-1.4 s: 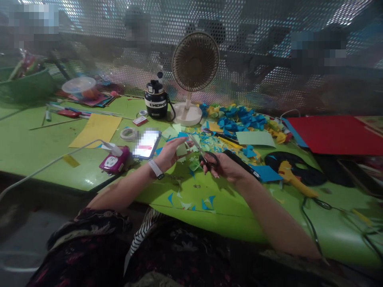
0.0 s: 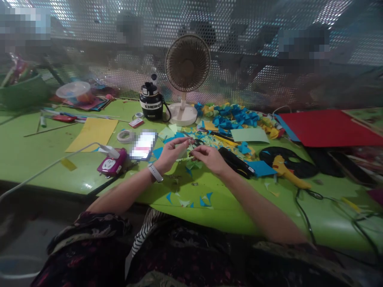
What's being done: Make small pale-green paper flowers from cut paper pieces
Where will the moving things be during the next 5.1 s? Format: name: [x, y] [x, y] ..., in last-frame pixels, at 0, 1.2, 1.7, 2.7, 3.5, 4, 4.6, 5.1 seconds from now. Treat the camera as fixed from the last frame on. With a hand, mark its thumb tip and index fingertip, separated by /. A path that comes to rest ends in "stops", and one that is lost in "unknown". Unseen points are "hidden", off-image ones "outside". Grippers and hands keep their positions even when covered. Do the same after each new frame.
small pale-green paper cutout: [190, 148] [198, 154] [197, 156] [198, 156] [194, 155] stops
thin blue pen tool: hidden hidden hidden hidden hidden hidden [249, 125] [211, 161]
left hand: [190, 141]/[191, 139] [196, 156]/[193, 149] [196, 157]/[192, 155] [195, 161]/[191, 161] [193, 156]/[192, 158] [194, 153]/[196, 154] [195, 149]/[195, 151] [195, 146]/[195, 149]
right hand: [189, 153]/[192, 155] [200, 157]/[200, 160] [201, 157]/[200, 160] [203, 156]/[201, 158] [211, 149]/[208, 147] [225, 148]/[227, 150] [242, 122]/[239, 124] [210, 164]/[207, 164]

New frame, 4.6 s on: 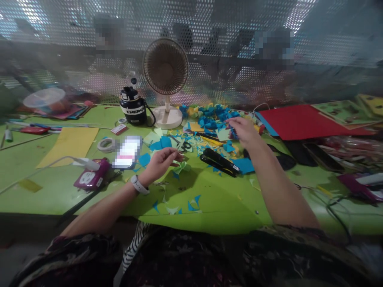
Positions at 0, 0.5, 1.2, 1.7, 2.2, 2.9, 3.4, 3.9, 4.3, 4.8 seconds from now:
small pale-green paper cutout: [181, 155] [180, 157] [185, 159] stops
thin blue pen tool: [230, 125] [195, 164] [195, 161] [195, 164] [194, 165] stops
left hand: [179, 153]/[180, 155] [178, 150]/[179, 153] [183, 161]/[185, 159] [184, 163]/[185, 162] [182, 159]/[181, 161] [182, 159]/[178, 160] [182, 160]/[177, 162] stops
right hand: [223, 123]/[221, 124] [194, 167]/[192, 167] [188, 162]/[189, 165] [188, 164]/[189, 169] [185, 168]/[185, 166] [186, 167]/[182, 163] [184, 170]/[183, 163] [186, 168]/[182, 165] [185, 170]/[182, 168] [187, 167]/[185, 168]

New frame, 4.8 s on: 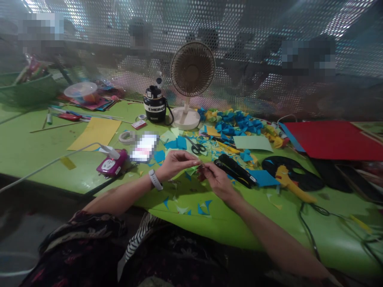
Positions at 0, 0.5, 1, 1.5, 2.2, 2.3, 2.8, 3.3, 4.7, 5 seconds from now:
small pale-green paper cutout: [200, 163] [200, 164] [200, 162] [200, 160] [194, 152] [194, 161] [200, 167] [206, 166] stops
thin blue pen tool: [206, 169] [207, 169] [207, 169] [206, 169] [215, 165] [220, 164] [211, 170] [215, 166] [214, 172] [214, 171]
left hand: [199, 164]/[194, 163] [198, 163]/[195, 162] [199, 162]/[198, 162] [197, 158]/[196, 158] [190, 148]/[188, 151] [193, 153]/[190, 158] [199, 163]/[195, 168] [205, 169]/[205, 168] [202, 167]/[202, 166] [202, 168]/[203, 165]
right hand: [202, 169]/[199, 170] [201, 170]/[199, 169] [200, 170]/[200, 170] [198, 172]/[199, 173] [208, 168]/[207, 168] [213, 165]/[212, 165] [202, 173]/[203, 176] [208, 161]/[209, 163] [203, 167]/[207, 177] [204, 167]/[210, 178]

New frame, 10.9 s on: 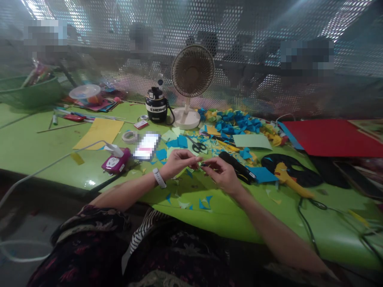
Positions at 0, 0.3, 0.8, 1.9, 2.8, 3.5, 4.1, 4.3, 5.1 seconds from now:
small pale-green paper cutout: [200, 162] [202, 162] [202, 164] [201, 167] [192, 148] [199, 159] [198, 160] [192, 165] [196, 161]
thin blue pen tool: [209, 166] [210, 166] [210, 167] [210, 169] [211, 165] [202, 187] stops
left hand: [201, 160]/[196, 163] [201, 159]/[200, 161] [202, 163]/[201, 162] [203, 167]/[201, 167] [192, 143]/[189, 146] [200, 165]/[199, 165] [197, 165]/[195, 165] [194, 173]/[192, 168] [193, 163]/[193, 164]
right hand: [202, 168]/[204, 164] [204, 166]/[204, 166] [205, 166]/[203, 166] [204, 170]/[202, 168] [204, 168]/[204, 168] [208, 165]/[204, 163] [207, 165]/[202, 164] [206, 171]/[201, 172] [204, 164]/[206, 161]

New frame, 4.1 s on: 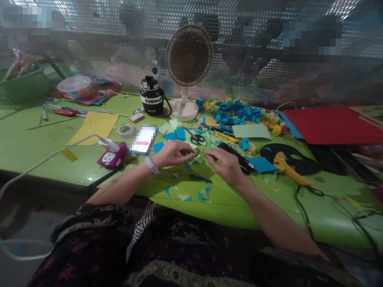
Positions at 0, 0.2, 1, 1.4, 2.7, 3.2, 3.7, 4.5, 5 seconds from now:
small pale-green paper cutout: [196, 152] [191, 157] [194, 153] [198, 151] [196, 150] [194, 148] [196, 148] [193, 143] [194, 145]
yellow hot glue gun: [288, 168] [288, 168] [288, 168] [288, 168] [285, 164] [284, 164] [329, 146] [226, 145] [225, 146]
pale-green paper flower: [196, 159] [196, 159] [201, 154] [204, 153] hidden hidden hidden hidden hidden
left hand: [196, 157]/[194, 157] [193, 165]/[190, 161] [191, 155]/[192, 157] [196, 152]/[196, 153] [197, 153]/[192, 152] [196, 151]/[190, 149] [196, 151]/[191, 149] [195, 146]/[188, 146] [196, 147]/[188, 146]
right hand: [206, 156]/[201, 156] [205, 163]/[200, 164] [203, 156]/[204, 153] [203, 156]/[207, 158] [280, 171]/[282, 163] [280, 171]/[289, 161] [307, 152]/[315, 143] [212, 154]/[211, 149] [212, 153]/[210, 148]

